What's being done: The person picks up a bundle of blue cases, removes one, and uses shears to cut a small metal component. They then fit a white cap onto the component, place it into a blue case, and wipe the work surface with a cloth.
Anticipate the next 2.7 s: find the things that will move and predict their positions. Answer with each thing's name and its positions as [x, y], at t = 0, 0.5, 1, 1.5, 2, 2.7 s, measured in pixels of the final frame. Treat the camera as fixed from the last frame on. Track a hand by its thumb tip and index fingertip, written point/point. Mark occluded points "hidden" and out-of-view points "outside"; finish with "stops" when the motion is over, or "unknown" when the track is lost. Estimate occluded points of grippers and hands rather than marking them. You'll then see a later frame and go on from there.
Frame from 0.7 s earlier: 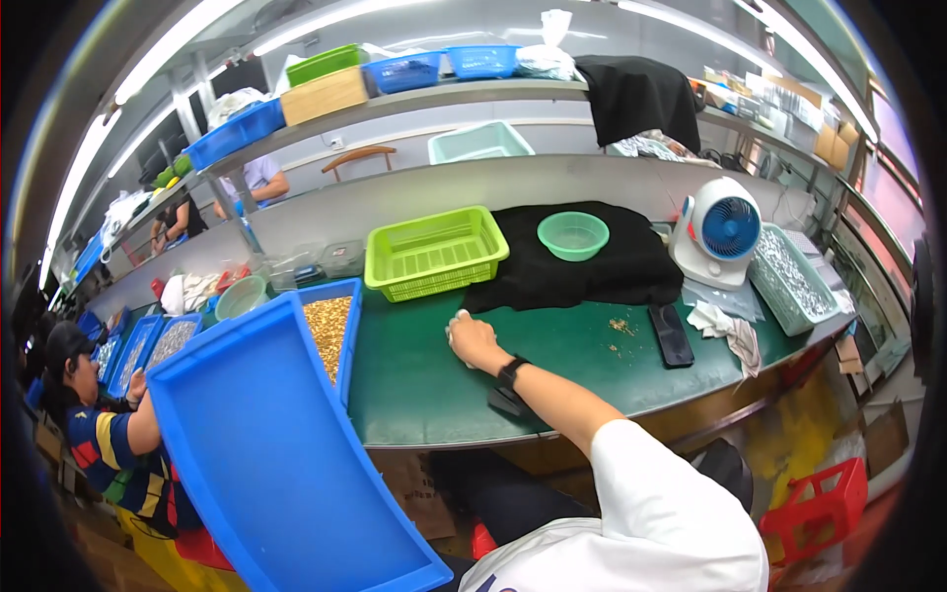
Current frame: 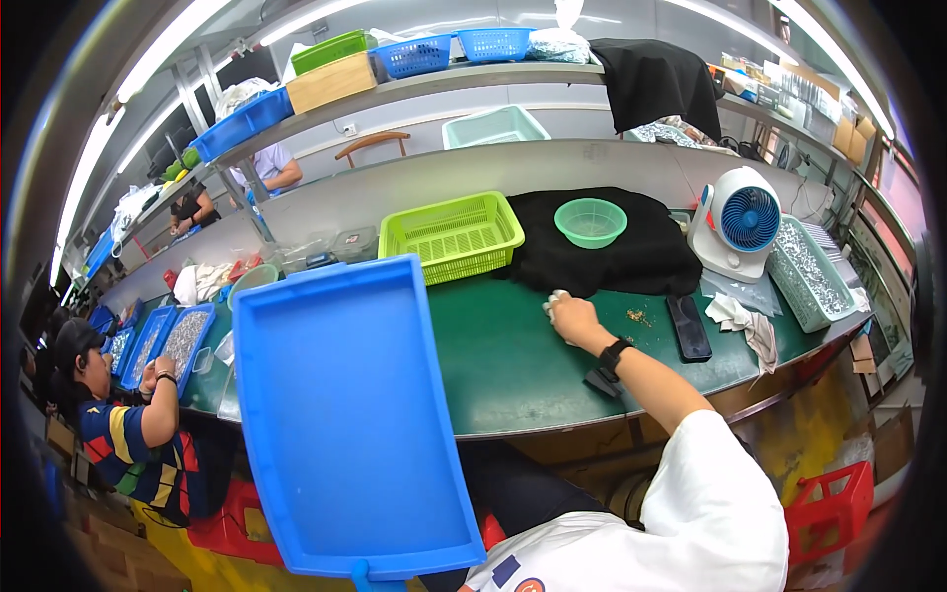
large empty blue tray: [352, 417] [319, 422] [286, 425] [315, 358] stops
small white wiping cloth: [553, 303] [435, 304] [473, 297] [593, 312] [681, 311] [685, 319]
red-handled shears: hidden hidden hidden [331, 469] [395, 528] [440, 384]
right hand: [555, 310]/[559, 307] [441, 311]/[439, 306] [464, 303]/[468, 297] [588, 321]/[592, 316] [669, 308]/[679, 305] [686, 309]/[696, 307]

